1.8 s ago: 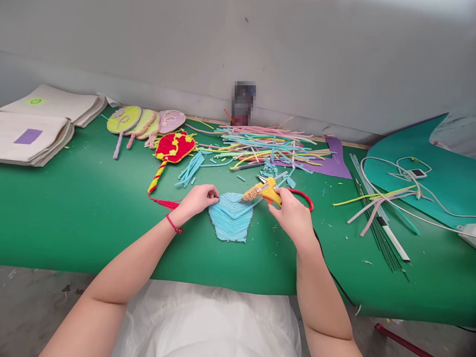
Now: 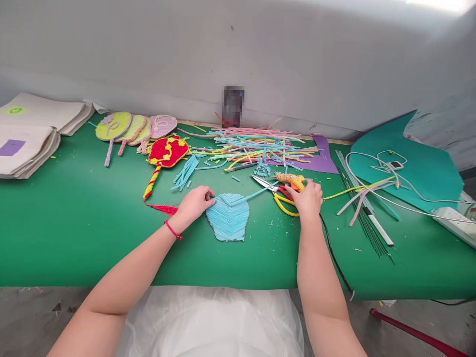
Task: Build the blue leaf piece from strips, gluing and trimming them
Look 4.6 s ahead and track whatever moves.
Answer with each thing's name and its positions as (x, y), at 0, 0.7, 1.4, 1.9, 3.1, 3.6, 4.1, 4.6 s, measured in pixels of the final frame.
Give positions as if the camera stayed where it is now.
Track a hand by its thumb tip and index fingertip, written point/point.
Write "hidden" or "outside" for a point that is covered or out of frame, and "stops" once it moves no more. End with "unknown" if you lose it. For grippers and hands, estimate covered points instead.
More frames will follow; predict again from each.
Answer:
left hand: (215, 201)/(214, 198) (217, 202)/(217, 201) (215, 197)/(217, 196) (239, 229)/(238, 215) (241, 233)/(234, 211) stops
right hand: (289, 185)/(304, 180) (260, 193)/(255, 194) (259, 196)/(255, 199) (258, 196)/(255, 199) (258, 196)/(255, 199) (258, 195)/(255, 199) (258, 195)/(254, 199) (255, 198)/(251, 195)

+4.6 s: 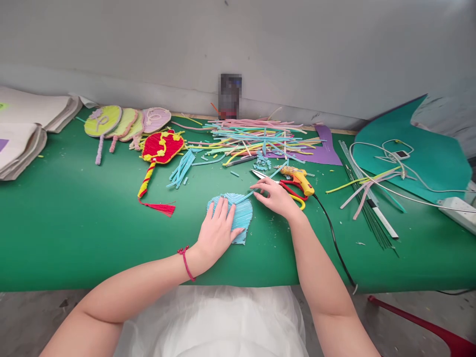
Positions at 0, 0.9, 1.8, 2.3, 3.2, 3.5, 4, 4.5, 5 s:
long light blue pipe-cleaner strip: (254, 192) (255, 194) (255, 191) (258, 187) (263, 186) (265, 185) (266, 183) (269, 183) (271, 182)
left hand: (242, 227)/(235, 206) (242, 226)/(235, 206) (222, 199)/(221, 198) (224, 195)/(220, 195) (226, 190)/(222, 191) (227, 190)/(223, 190) (226, 191)/(226, 185) (220, 184)/(221, 185) (217, 184)/(219, 175)
right hand: (255, 194)/(250, 191) (252, 198)/(250, 200) (248, 195)/(249, 195) (250, 189)/(252, 196) (237, 197)/(238, 196) (238, 196)/(241, 195) (239, 196)/(241, 195) (237, 201)/(239, 192) (239, 200)/(241, 192)

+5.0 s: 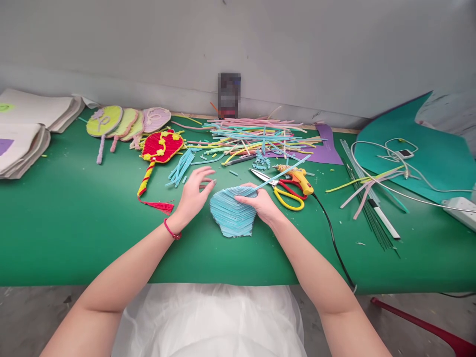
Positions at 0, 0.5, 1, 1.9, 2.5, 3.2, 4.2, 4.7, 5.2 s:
long light blue pipe-cleaner strip: (269, 181) (267, 182) (267, 181) (264, 181) (260, 180) (258, 176) (261, 174) (263, 173) (259, 173)
left hand: (214, 183)/(217, 175) (215, 186)/(216, 178) (222, 185)/(222, 183) (227, 193)/(228, 197) (229, 194)/(228, 201) (232, 202)/(230, 199) stops
right hand: (236, 199)/(239, 191) (235, 199)/(238, 192) (235, 200)/(237, 192) (232, 202)/(235, 194) (236, 194)/(237, 196) (243, 187)/(241, 192) (237, 193)/(243, 198) stops

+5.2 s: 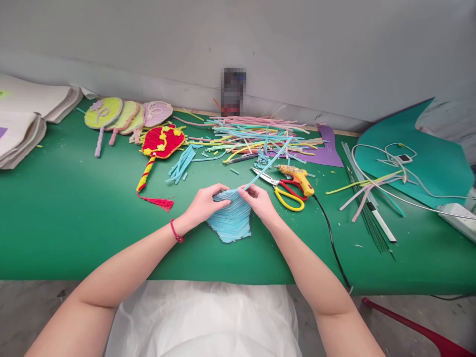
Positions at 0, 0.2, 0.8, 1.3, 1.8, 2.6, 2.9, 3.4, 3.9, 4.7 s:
blue pipe-cleaner leaf piece: (230, 215) (231, 215) (233, 212) (234, 209) (234, 208) (232, 209) (229, 211) (229, 214) (228, 215) (244, 172)
long light blue pipe-cleaner strip: (261, 173) (262, 174) (272, 174) (273, 174) (273, 176) (271, 177) (266, 178) (265, 177) (265, 176) (299, 185)
left hand: (230, 202)/(230, 195) (232, 201)/(231, 194) (231, 197)/(229, 192) (228, 191)/(229, 186) (223, 182)/(227, 190) (222, 183)/(224, 183) (228, 191)/(227, 192) (231, 201)/(230, 192) (232, 200)/(230, 196) (218, 179)/(216, 172)
right hand: (238, 191)/(239, 193) (237, 193)/(237, 195) (239, 191)/(242, 196) (242, 188)/(245, 193) (243, 188)/(247, 192) (242, 188)/(246, 194) (241, 188)/(242, 193) (239, 190)/(242, 195) (239, 190)/(240, 195) (266, 175)/(266, 179)

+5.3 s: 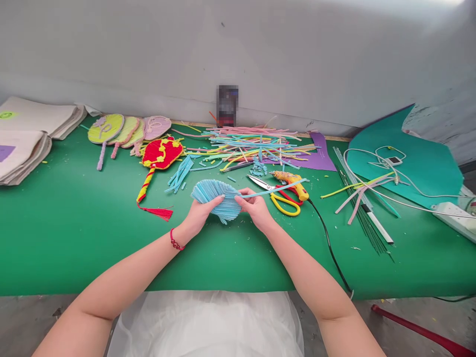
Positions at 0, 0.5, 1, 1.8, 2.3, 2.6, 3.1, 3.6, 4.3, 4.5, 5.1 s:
blue pipe-cleaner leaf piece: (218, 199) (207, 192) (202, 188) (194, 181) (199, 145) (213, 150) (206, 153) (219, 163) (220, 165) stops
scissors with red and yellow handles: (274, 190) (274, 190) (274, 190) (268, 194) (264, 187) stops
long light blue pipe-cleaner strip: (266, 192) (256, 180) (250, 175) (239, 166) (254, 121) (270, 142) (270, 138) hidden hidden hidden hidden
left hand: (223, 196)/(222, 188) (212, 187)/(209, 180) (207, 184)/(205, 177) (198, 178)/(195, 172) (207, 142)/(201, 136) (218, 146)/(213, 141) (212, 148)/(205, 144) (226, 158)/(219, 152) (227, 160)/(221, 154) stops
right hand: (235, 197)/(235, 196) (299, 183)/(305, 180) (305, 179)/(306, 177) (265, 202)/(275, 202) (257, 195)/(257, 197) (255, 190)/(263, 196) (254, 193)/(261, 197) stops

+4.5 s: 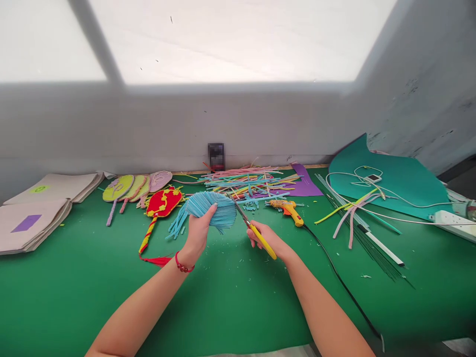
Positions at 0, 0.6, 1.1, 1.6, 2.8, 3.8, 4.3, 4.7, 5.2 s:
blue pipe-cleaner leaf piece: (212, 209) (212, 210) (211, 211) (210, 210) (210, 212) (208, 211) (211, 213) (235, 215) (234, 227)
scissors with red and yellow handles: (250, 225) (250, 225) (248, 225) (247, 221) (244, 226) (249, 223) (253, 222) (261, 226) (261, 226)
left hand: (216, 204)/(212, 200) (217, 205)/(213, 201) (217, 205)/(213, 201) (215, 205)/(212, 203) (215, 206)/(211, 204) (213, 206)/(207, 203) (215, 207)/(210, 203) (225, 213)/(228, 212) (236, 235)/(236, 227)
right hand: (243, 231)/(253, 234) (243, 231)/(251, 234) (240, 232)/(250, 237) (240, 228)/(252, 235) (237, 231)/(244, 238) (244, 230)/(253, 232) (255, 219)/(252, 216) (250, 218)/(252, 220) (250, 219)/(249, 218)

